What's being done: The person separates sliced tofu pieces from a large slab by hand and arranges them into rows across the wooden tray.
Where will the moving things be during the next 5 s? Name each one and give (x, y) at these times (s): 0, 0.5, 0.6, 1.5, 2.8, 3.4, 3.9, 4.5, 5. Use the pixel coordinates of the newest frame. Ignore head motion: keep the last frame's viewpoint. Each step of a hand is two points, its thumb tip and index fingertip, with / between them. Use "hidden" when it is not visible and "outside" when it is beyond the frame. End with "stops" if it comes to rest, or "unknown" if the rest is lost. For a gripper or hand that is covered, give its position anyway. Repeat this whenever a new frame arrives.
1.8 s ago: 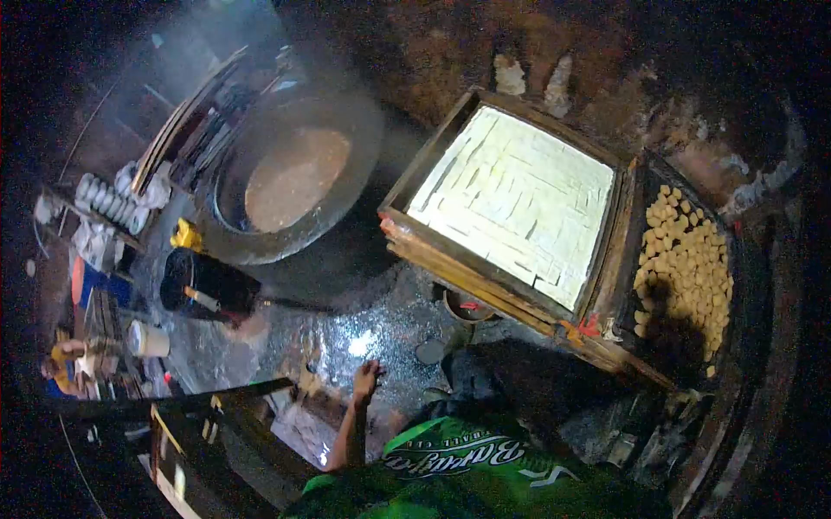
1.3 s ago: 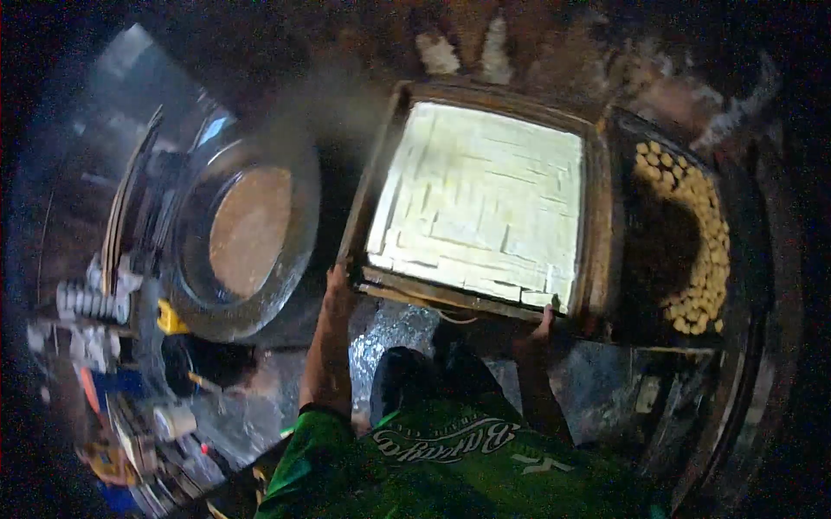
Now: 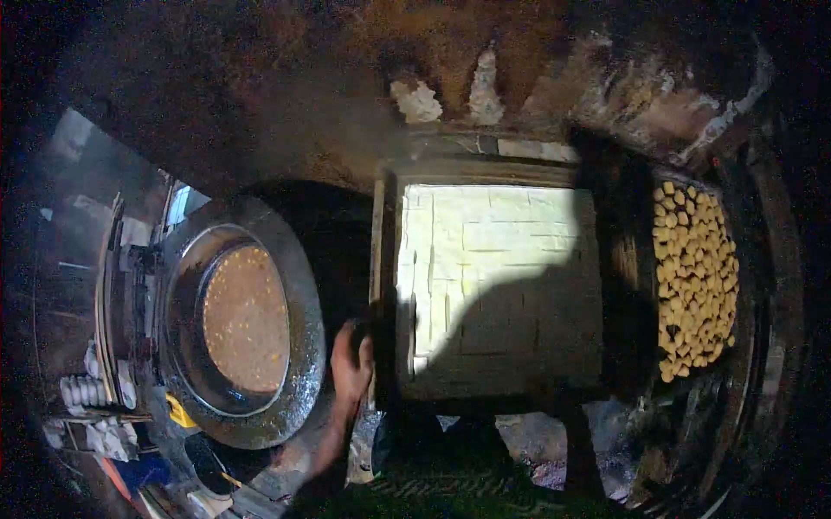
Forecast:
bunch of white tofu slices: hidden (440, 190) (439, 189) (443, 188) (433, 198) (437, 205) (439, 201) (437, 193) (440, 219)
left hand: (376, 330)/(364, 310) (431, 191)/(429, 180) (431, 192)/(426, 185) (441, 191)/(433, 184) (421, 199)/(427, 181) (429, 213)/(427, 196) (439, 210)/(436, 196) (439, 194)/(429, 187) (443, 222)/(428, 209)
right hand: (534, 331)/(533, 319) (449, 198)/(451, 181) (451, 196)/(451, 178) (456, 194)/(452, 185) (449, 210)/(447, 191) (451, 219)/(444, 205) (445, 213)/(444, 197) (435, 200)/(435, 186) (445, 230)/(445, 211)

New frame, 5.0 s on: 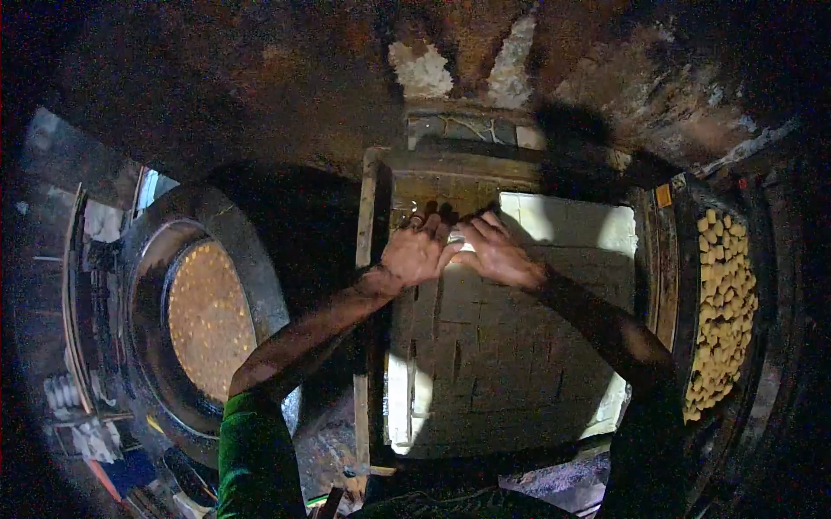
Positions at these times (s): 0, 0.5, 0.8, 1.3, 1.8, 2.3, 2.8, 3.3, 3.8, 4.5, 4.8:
bunch of white tofu slices: (454, 241) (454, 250) (455, 251) (454, 252) (456, 259) (452, 277) (449, 228) (451, 216) (457, 216) (432, 214) (427, 213)
left hand: (461, 249)/(439, 226) (464, 272)/(446, 234) (466, 271)/(450, 232) (471, 247)/(456, 231) (460, 275)/(430, 258) (441, 277)/(450, 252) (455, 250)/(439, 210) (454, 237)/(444, 191) (470, 237)/(459, 193) (410, 238)/(409, 194) (406, 227)/(411, 178)
right hand: (460, 257)/(462, 229) (463, 269)/(465, 233) (470, 273)/(473, 234) (464, 268)/(468, 252) (456, 288)/(458, 240) (480, 276)/(469, 251) (457, 254)/(452, 212) (462, 242)/(461, 195) (481, 243)/(478, 190) (433, 241)/(432, 189) (424, 241)/(430, 185)

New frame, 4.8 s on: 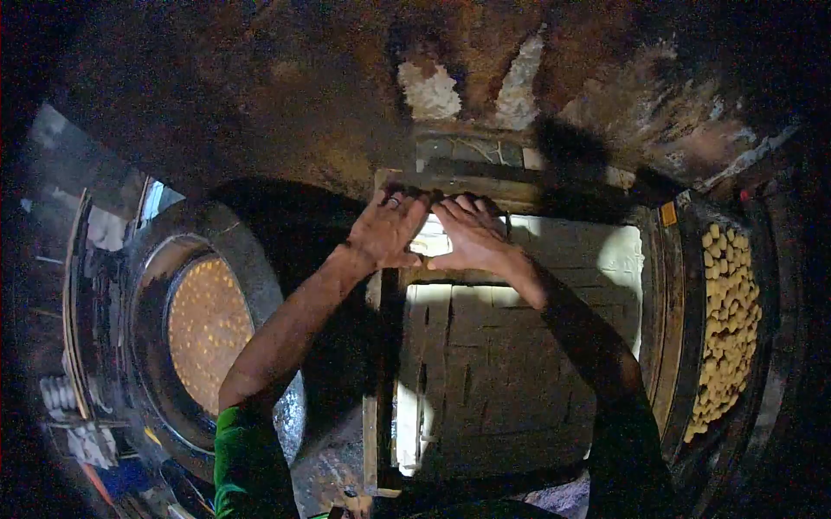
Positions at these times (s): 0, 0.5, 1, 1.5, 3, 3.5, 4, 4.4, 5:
bunch of white tofu slices: (438, 236) (434, 237) (455, 237) stops
bunch of white tofu slices: hidden hidden (459, 295) (466, 301) (465, 324) (466, 330) (467, 344) (463, 352) (462, 364)
left hand: (416, 251)/(423, 201) (410, 259)/(417, 204) (447, 302)/(444, 283) (459, 311)/(464, 291) (466, 330)/(452, 312) (471, 345)/(463, 310) (475, 337)/(462, 316) (470, 365)/(442, 341) (461, 371)/(453, 345)
right hand: (435, 265)/(441, 208) (433, 258)/(436, 209) (477, 305)/(480, 283) (472, 314)/(469, 286) (470, 333)/(472, 312) (472, 341)/(476, 315) (470, 349)/(473, 322) (475, 355)/(470, 331) (485, 356)/(473, 341)

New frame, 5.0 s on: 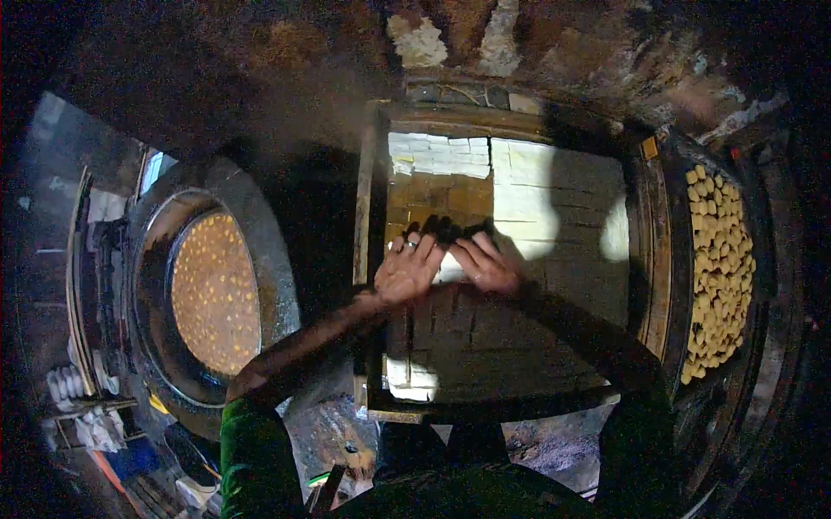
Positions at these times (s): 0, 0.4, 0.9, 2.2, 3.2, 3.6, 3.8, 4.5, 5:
bunch of white tofu slices: (447, 266) (447, 247) (445, 275) (442, 282) (441, 282) (443, 284) (445, 285) (445, 241) (444, 216)
left hand: (447, 275)/(438, 248) (461, 237)/(444, 232) (453, 291)/(435, 256) (419, 308)/(440, 263) (422, 293)/(437, 250) (427, 288)/(440, 261) (425, 285)/(438, 261) (443, 263)/(440, 222) (440, 242)/(437, 188)
right hand: (470, 260)/(456, 243) (451, 265)/(448, 243) (460, 278)/(452, 255) (472, 254)/(448, 263) (456, 270)/(450, 262) (464, 281)/(451, 268) (462, 296)/(449, 269) (458, 265)/(447, 223) (453, 234)/(451, 187)

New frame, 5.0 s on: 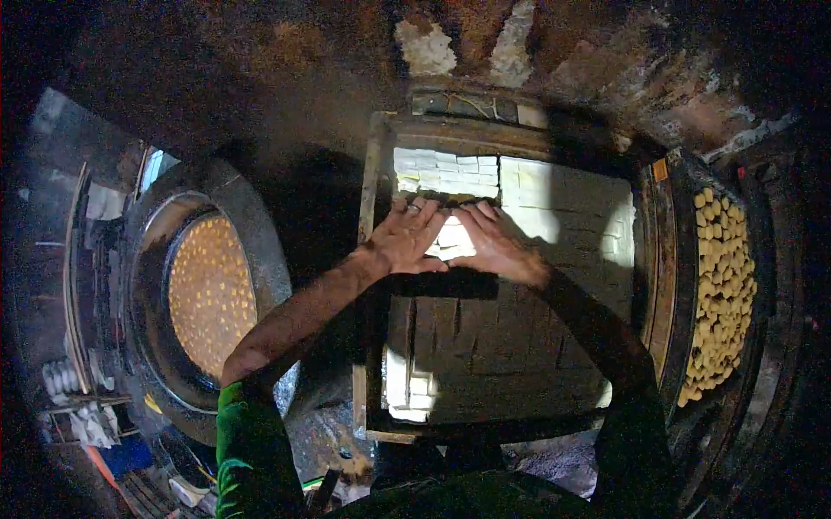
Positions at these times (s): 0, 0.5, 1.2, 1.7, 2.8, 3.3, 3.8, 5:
bunch of white tofu slices: (449, 239) (452, 235) (455, 238) (457, 236) (430, 231) (446, 236) stops
bunch of white tofu slices: hidden hidden hidden hidden hidden (446, 309) (451, 310) (456, 333)
left hand: (445, 266)/(444, 210) (451, 257)/(447, 209) (470, 260)/(471, 207) (466, 264)/(461, 204) (414, 258)/(413, 208) (429, 319)/(424, 305) (441, 325)/(436, 299) (456, 343)/(445, 320)
right hand: (458, 259)/(458, 210) (460, 263)/(462, 213) (487, 264)/(479, 208) (476, 269)/(478, 206) (424, 263)/(428, 198) (476, 306)/(480, 293) (460, 322)/(453, 301) (471, 340)/(473, 325)

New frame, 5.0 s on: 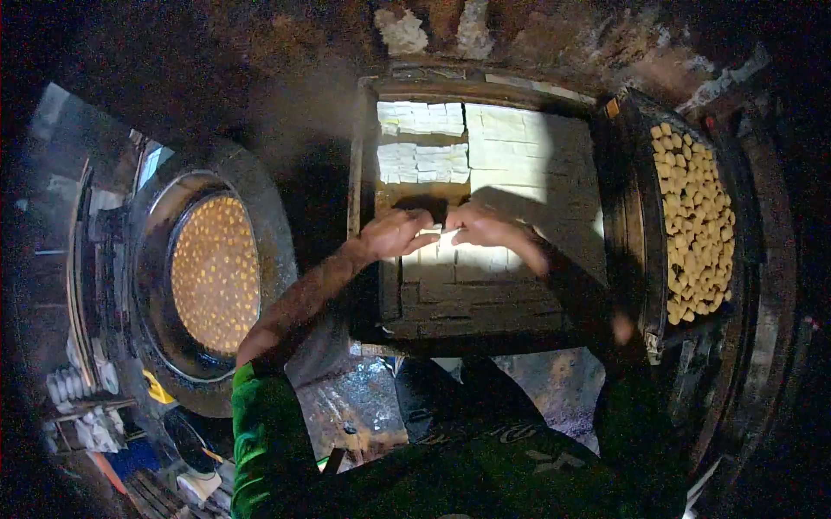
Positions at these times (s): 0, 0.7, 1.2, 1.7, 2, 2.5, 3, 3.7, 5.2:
bunch of white tofu slices: (435, 232) (434, 241) (436, 242) (437, 236) (439, 262) (434, 266) (435, 263) (433, 276) (430, 289)
left hand: (436, 240)/(425, 223) (435, 248)/(420, 235) (436, 250)/(434, 226) (439, 242)/(427, 226) (439, 262)/(430, 251) (428, 276)/(415, 254) (437, 282)/(430, 251) (433, 290)/(427, 256) (436, 308)/(421, 268)
right hand: (450, 239)/(450, 228) (443, 249)/(449, 227) (439, 260)/(443, 237) (440, 252)/(446, 226) (446, 275)/(448, 253) (440, 283)/(444, 255) (441, 290)/(437, 252) (447, 288)/(449, 253) (452, 289)/(441, 269)

